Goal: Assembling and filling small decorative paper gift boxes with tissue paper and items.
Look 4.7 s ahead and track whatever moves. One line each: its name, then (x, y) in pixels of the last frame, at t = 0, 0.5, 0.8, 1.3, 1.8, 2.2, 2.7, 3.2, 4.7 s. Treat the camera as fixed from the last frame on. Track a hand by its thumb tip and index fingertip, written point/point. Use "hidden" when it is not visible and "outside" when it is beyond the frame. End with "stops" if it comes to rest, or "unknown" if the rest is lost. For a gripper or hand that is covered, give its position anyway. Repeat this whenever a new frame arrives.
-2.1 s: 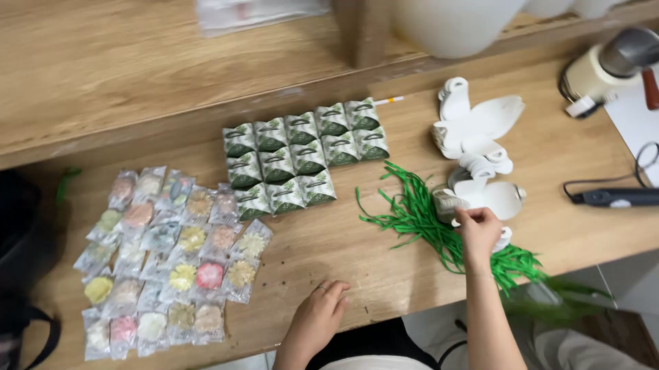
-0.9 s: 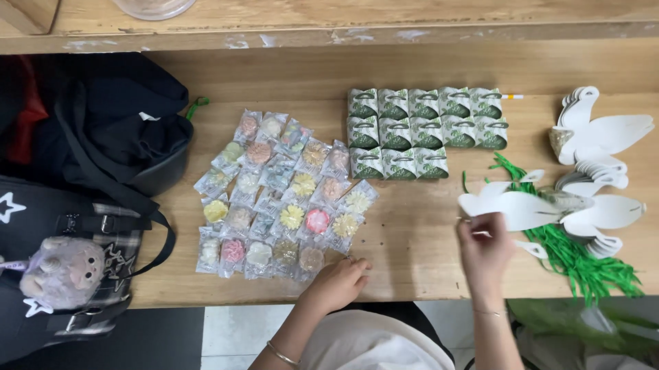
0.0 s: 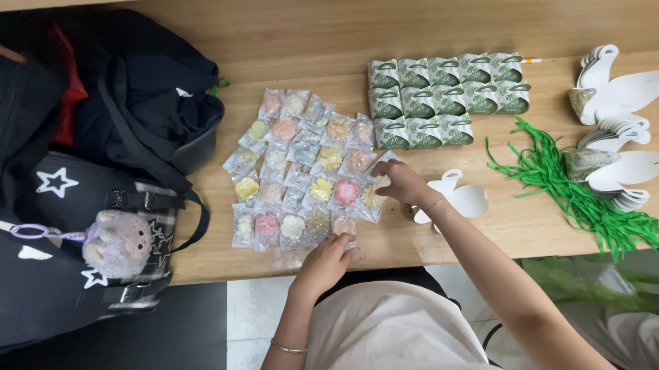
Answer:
green and white paper gift box: (451, 200) (451, 200) (451, 200) (451, 200) (447, 197) (454, 198) (478, 192) (488, 156) (479, 163)
wrapped yellow flower piece: (372, 197) (369, 199) (370, 198) (396, 202) (496, 202) (504, 189) (484, 170) (479, 148) (492, 145)
left hand: (353, 250)/(350, 240) (341, 261)/(339, 251) (348, 246)/(346, 232) (386, 218)/(379, 207) (435, 194)/(417, 161) (447, 177)/(441, 171) (490, 179)/(482, 170) (487, 147)/(469, 140) (504, 191)/(458, 130)
right hand: (378, 192)/(375, 175) (368, 191)/(379, 197) (372, 193)/(376, 192) (396, 210)/(397, 198) (504, 205)/(504, 206) (504, 193)/(503, 180) (497, 181)/(485, 150) (547, 164)/(543, 149) (518, 168)/(521, 154)

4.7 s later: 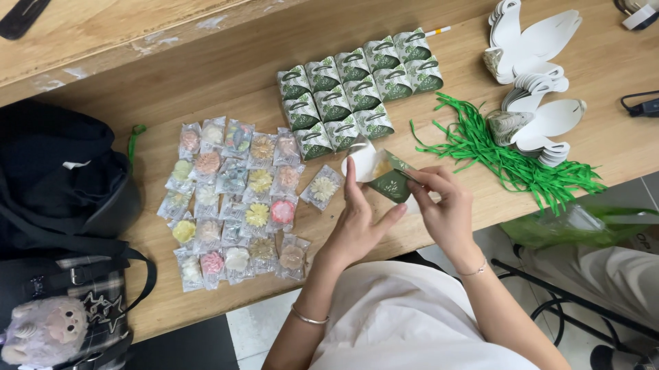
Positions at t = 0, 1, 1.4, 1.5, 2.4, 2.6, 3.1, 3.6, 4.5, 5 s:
green and white paper gift box: (384, 180) (403, 203) (385, 191) (387, 187) (388, 193) (384, 199) (402, 197) (417, 226) (438, 147) (408, 121)
left hand: (402, 209)/(346, 160) (397, 206)/(393, 201) (378, 198)/(373, 194) (375, 195)/(369, 192) (385, 194)/(385, 181) (394, 200)/(390, 188) (415, 203)/(409, 192) (435, 224)/(420, 185) (413, 225)/(388, 211) (370, 254)/(356, 242)
right hand: (410, 185)/(410, 170) (412, 206)/(415, 193) (389, 200)/(390, 189) (399, 192)/(400, 183) (402, 208)/(404, 162) (395, 213)/(398, 168) (428, 202)/(416, 177) (432, 225)/(429, 212) (449, 140)/(455, 137) (424, 117)/(426, 102)

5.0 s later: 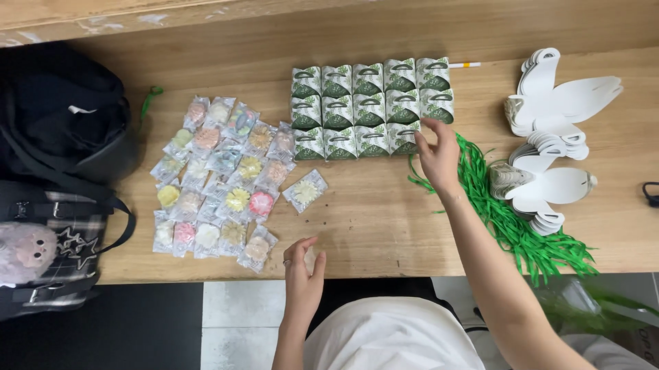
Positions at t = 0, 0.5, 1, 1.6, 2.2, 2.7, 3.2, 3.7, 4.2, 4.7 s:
green and white paper gift box: (537, 186) (552, 182) (548, 178) (375, 204) (220, 226) (226, 205) (265, 197) (270, 210) (271, 203) (260, 209)
wrapped cream flower piece: (306, 191) (306, 191) (306, 191) (306, 191) (301, 193) (314, 187) (251, 201) (269, 210) stops
left hand: (323, 254)/(315, 239) (335, 224)/(334, 208) (372, 241)/(373, 228) (342, 221)/(354, 209) (200, 239)/(204, 229) (195, 213)/(209, 204) (237, 195)/(255, 194) (262, 222)/(266, 209) (255, 216)/(259, 199) (261, 220)/(219, 185)
right hand: (415, 135)/(421, 121) (529, 175)/(563, 174) (527, 183)/(534, 196) (366, 243)/(367, 236) (310, 195)/(295, 178) (313, 206)/(313, 182) (245, 218)/(235, 179) (259, 223)/(259, 177) (326, 201)/(343, 176) (280, 224)/(284, 206)

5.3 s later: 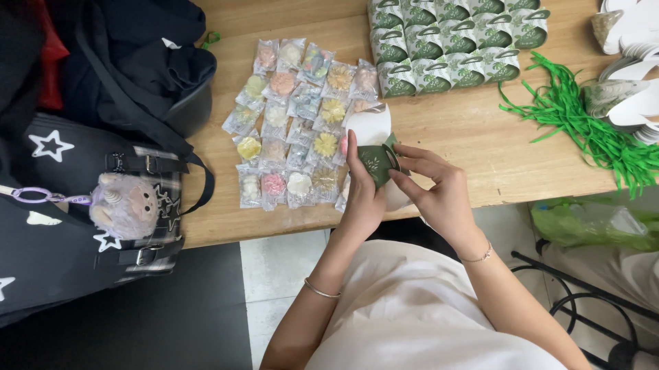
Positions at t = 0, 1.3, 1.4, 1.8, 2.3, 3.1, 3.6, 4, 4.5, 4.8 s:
green and white paper gift box: (377, 157) (483, 171) (490, 170) (508, 173) (479, 165) (474, 160) (468, 167) stops
left hand: (386, 175)/(347, 133) (474, 148)/(480, 146) (481, 150)/(487, 147) (506, 151)/(510, 148) (479, 152)/(475, 150) (470, 173)/(471, 157) (460, 178)/(466, 160) (468, 172)/(469, 154) (470, 166)/(473, 159) (470, 170)/(473, 161)
right hand: (395, 175)/(396, 159) (502, 158)/(509, 139) (508, 157)/(513, 138) (522, 161)/(517, 144) (483, 157)/(478, 147) (478, 173)/(484, 155) (470, 172)/(475, 167) stops

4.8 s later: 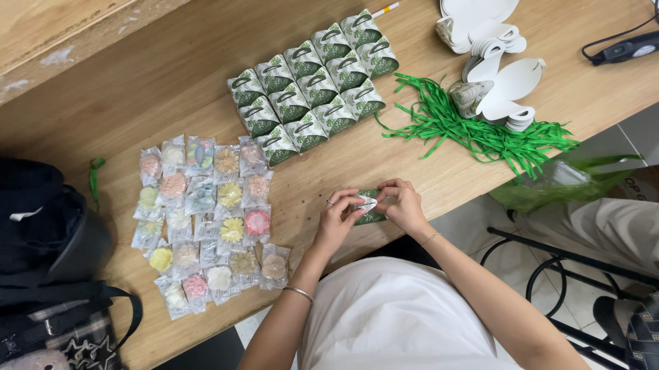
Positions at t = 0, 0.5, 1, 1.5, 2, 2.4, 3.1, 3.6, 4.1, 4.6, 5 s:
green and white paper gift box: (369, 206) (373, 206) (376, 206) (374, 208) (372, 208) (365, 211) (363, 211) (362, 214) (364, 215) (409, 104) (390, 88)
left hand: (363, 211)/(362, 203) (368, 211)/(368, 203) (370, 211)/(367, 204) (371, 213)/(366, 206) (370, 214)/(366, 204) (375, 224)/(359, 196) (354, 216)/(354, 217) (356, 219)/(354, 218) (352, 222)/(345, 219) (342, 227)/(339, 226) (336, 241)/(333, 238)
right hand: (375, 209)/(378, 202) (377, 210)/(380, 202) (383, 214)/(383, 203) (388, 220)/(385, 196) (381, 223)/(376, 205) (374, 219)/(372, 212) (368, 220)/(365, 214) (372, 218)/(369, 214) (375, 211)/(373, 209) (424, 107)/(416, 98) (398, 87)/(385, 75)

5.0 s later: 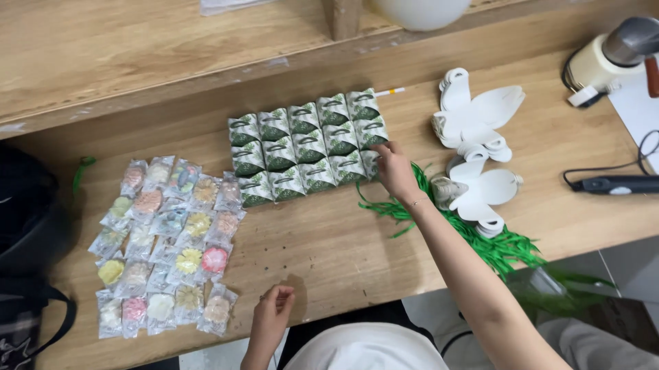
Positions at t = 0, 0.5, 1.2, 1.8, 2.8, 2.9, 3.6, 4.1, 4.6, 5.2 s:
green and white paper gift box: (476, 191) (477, 190) (443, 195) (295, 256) (279, 249) (276, 256) (304, 262) (280, 249) (263, 235) (241, 243)
wrapped peach flower piece: (217, 309) (217, 309) (217, 309) (220, 302) (263, 286) (285, 279) (301, 263) (270, 239) (253, 236) hidden
left hand: (293, 297)/(291, 292) (315, 270)/(313, 266) (287, 286)/(287, 282) (232, 307)/(215, 292) (259, 276)/(266, 264) (265, 252)/(257, 231) (286, 238)/(300, 238) (278, 244)/(272, 230) (256, 241)/(246, 219) (258, 248)/(228, 210)
right hand: (383, 163)/(373, 150) (453, 191)/(461, 192) (425, 207)/(431, 214) (254, 283)/(263, 269) (271, 286)/(272, 281) (296, 276)/(296, 273) (306, 260)/(311, 248) (302, 239)/(310, 214) (307, 238)/(314, 216) (253, 253)/(253, 237)

